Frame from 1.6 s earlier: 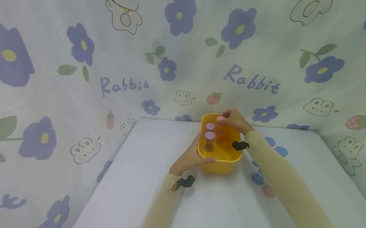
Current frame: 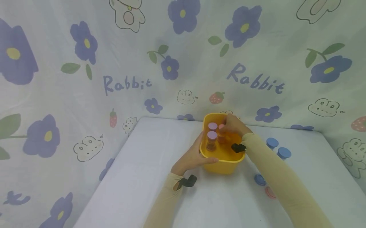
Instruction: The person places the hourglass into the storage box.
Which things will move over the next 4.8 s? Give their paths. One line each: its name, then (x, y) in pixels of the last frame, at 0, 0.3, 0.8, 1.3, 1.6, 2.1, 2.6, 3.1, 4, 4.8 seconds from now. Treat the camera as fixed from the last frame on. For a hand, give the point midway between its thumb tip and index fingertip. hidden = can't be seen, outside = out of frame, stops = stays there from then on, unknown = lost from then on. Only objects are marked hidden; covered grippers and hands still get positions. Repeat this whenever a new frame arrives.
right hand: (214, 129) (215, 130) (214, 129) (215, 125) (221, 116) (246, 116) (272, 131) (281, 136) (280, 149) (278, 153)

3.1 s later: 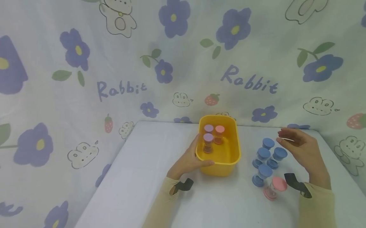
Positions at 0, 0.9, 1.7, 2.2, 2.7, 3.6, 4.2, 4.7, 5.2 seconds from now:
blue hourglass: (276, 158) (276, 158) (277, 159) (279, 156) (280, 149) (281, 130) (249, 121) (230, 123) (222, 128)
right hand: (275, 136) (276, 149) (274, 153) (275, 150) (277, 143) (279, 122) (245, 111) (224, 116) (216, 121)

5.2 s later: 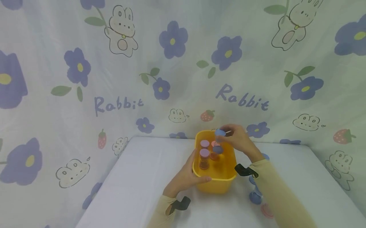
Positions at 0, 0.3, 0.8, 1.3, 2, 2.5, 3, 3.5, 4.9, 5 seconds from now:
blue hourglass: (219, 141) (217, 144) (216, 148) (217, 152) (217, 158) (215, 161) (214, 162) (216, 158) stops
right hand: (212, 135) (210, 137) (210, 142) (209, 148) (208, 156) (208, 159) (208, 160) (210, 150) (255, 155) (255, 154)

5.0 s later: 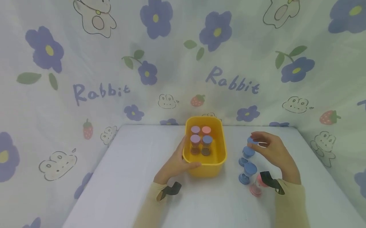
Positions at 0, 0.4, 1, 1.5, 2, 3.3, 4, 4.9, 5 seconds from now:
blue hourglass: (246, 156) (246, 156) (246, 156) (246, 156) (246, 156) (248, 148) (243, 137) (212, 133) (208, 135)
right hand: (245, 140) (247, 145) (243, 150) (243, 152) (243, 153) (245, 142) (240, 129) (205, 126) (201, 127)

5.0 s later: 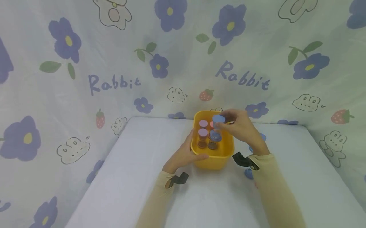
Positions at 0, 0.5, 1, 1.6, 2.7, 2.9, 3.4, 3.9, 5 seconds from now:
blue hourglass: (217, 129) (210, 133) (206, 137) (203, 142) (201, 148) stops
right hand: (211, 121) (202, 128) (199, 132) (196, 137) (194, 145) (194, 145) (194, 145) (194, 144) (197, 144)

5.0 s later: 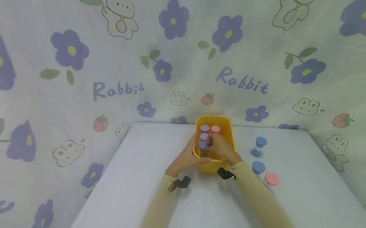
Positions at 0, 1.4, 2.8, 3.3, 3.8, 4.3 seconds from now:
blue hourglass: (259, 147) (259, 147) (259, 147) (260, 144) (261, 144) (266, 140)
right hand: (199, 149) (241, 128) (263, 138) (256, 140) (257, 140) (264, 136)

